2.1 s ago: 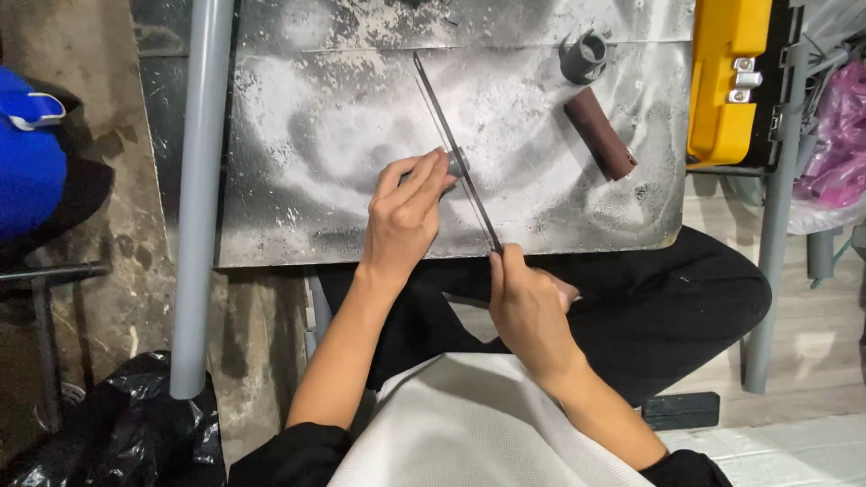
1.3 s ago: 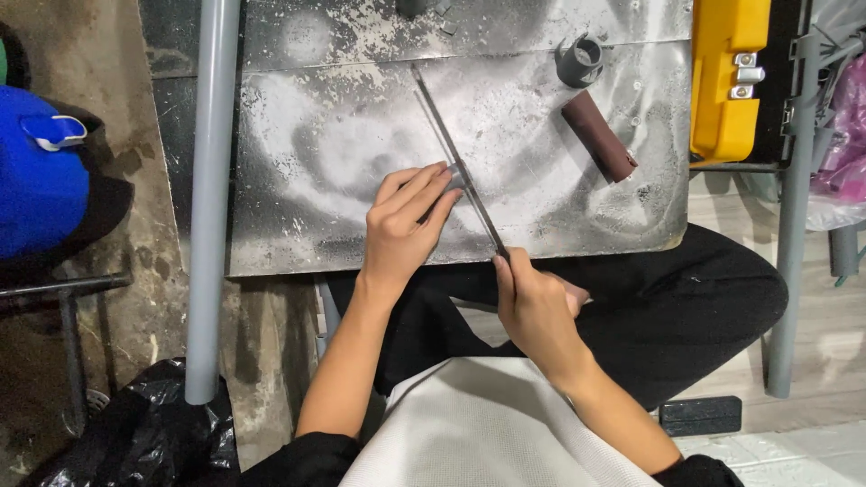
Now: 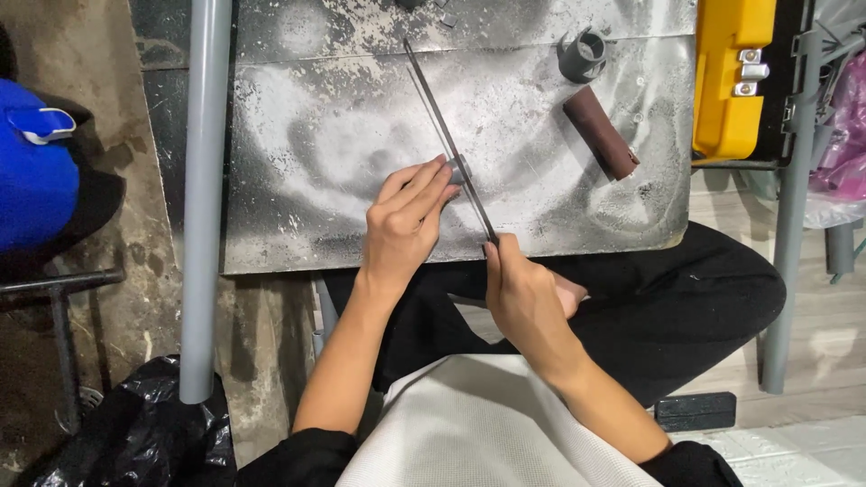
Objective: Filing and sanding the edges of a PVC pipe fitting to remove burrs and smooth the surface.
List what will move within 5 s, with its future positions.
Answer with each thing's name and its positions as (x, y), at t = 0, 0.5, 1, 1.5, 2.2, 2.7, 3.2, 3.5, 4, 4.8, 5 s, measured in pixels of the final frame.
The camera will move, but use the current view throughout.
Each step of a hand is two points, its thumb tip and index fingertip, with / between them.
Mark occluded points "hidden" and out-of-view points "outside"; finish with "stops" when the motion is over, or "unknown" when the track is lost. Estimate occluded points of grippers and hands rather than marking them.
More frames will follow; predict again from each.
hand saw with black handle: (463, 172) (457, 164) (464, 177) (462, 168) (453, 148) (460, 165) (461, 177) (454, 152) (469, 166) (494, 232) (477, 190)
right hand: (485, 249)/(491, 251) (484, 241)/(490, 249) (489, 253)/(499, 264) (484, 241)/(493, 251) (477, 224)/(482, 237) (482, 244)/(491, 253) (484, 250)/(493, 261) (480, 229)/(485, 241) (488, 242)/(494, 252) (505, 291)/(511, 302) (492, 259)/(500, 267)

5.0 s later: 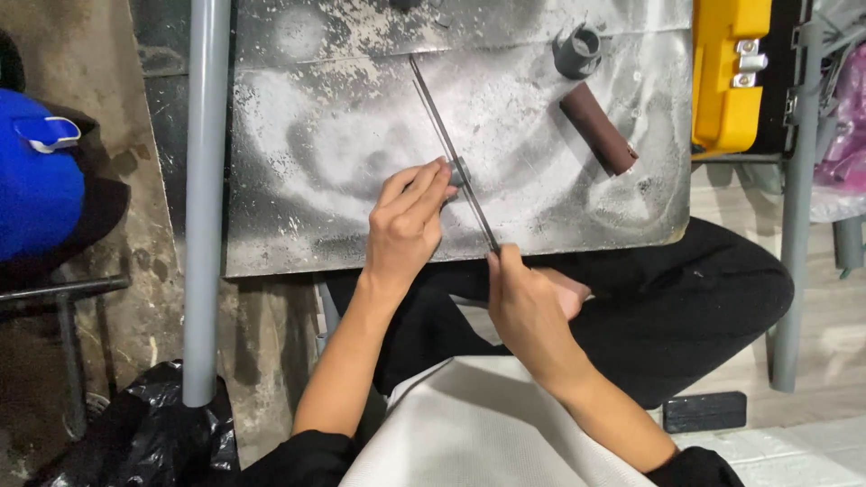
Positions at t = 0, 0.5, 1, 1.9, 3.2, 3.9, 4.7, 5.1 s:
hand saw with black handle: (468, 187) (459, 182) (533, 165) (527, 143) (533, 135) stops
short gray PVC pipe piece: (438, 180) (439, 183) (446, 183) (461, 234) (468, 228) (469, 230) (471, 232) (466, 245)
brown sandpaper roll: (598, 129) (598, 129) (598, 129) (598, 129) (504, 239) (546, 186) (561, 184) (509, 233)
left hand: (455, 183)/(452, 164) (449, 183)/(452, 165) (462, 185)/(457, 164) (483, 234)/(456, 205) (479, 236)/(464, 202) (482, 244)/(463, 196) (482, 247)/(465, 209) (481, 254)/(460, 216)
right hand: (488, 256)/(497, 264) (482, 256)/(492, 259) (534, 251)/(532, 257) (563, 202)/(601, 167) (497, 248)/(501, 234) (546, 193)/(538, 183) (545, 214)/(542, 216) (531, 228)/(527, 225)

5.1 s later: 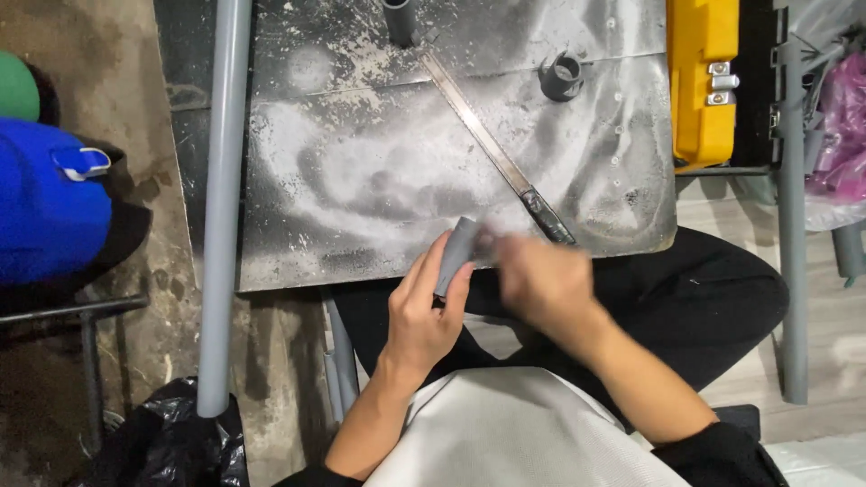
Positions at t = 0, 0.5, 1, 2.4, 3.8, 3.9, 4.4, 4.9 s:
hand saw with black handle: (498, 154) (498, 154) (498, 154) (518, 164) (435, 166) (426, 177) (442, 169) (419, 177)
short gray PVC pipe piece: (455, 257) (450, 257) (447, 257) (444, 220) (422, 203) (423, 205) (430, 216) (433, 210)
brown sandpaper roll: (503, 252) (506, 239) (583, 151) stops
left hand: (468, 266)/(449, 231) (466, 267)/(444, 232) (464, 266)/(445, 232) (455, 226)/(447, 197) (411, 205)/(426, 185) (420, 207)/(427, 185) (445, 221)/(429, 196) (440, 217)/(433, 198)
right hand: (515, 241)/(512, 239) (521, 220)/(520, 214) (571, 156)/(597, 120) (540, 230)/(568, 223) (487, 262)/(482, 240) (479, 263)/(474, 239) (486, 259)/(480, 236) (470, 254)/(464, 233)

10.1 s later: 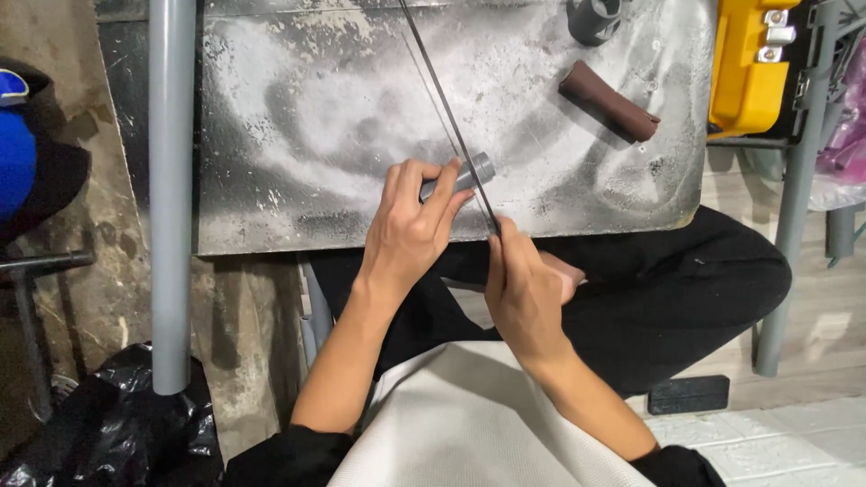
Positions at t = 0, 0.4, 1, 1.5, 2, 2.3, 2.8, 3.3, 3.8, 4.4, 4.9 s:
hand saw with black handle: (464, 152) (461, 143) (471, 162) (466, 148) (465, 144) (465, 147) (467, 150) (474, 170) (477, 173) (467, 151) (472, 165)
right hand: (492, 239)/(493, 213) (488, 230)/(487, 206) (497, 246)/(496, 221) (491, 235)/(491, 210) (489, 235)/(490, 210) (489, 235)/(490, 211) (493, 237)/(494, 213) (499, 253)/(499, 228) (498, 253)/(499, 230) (490, 237)/(493, 211) (498, 249)/(498, 224)

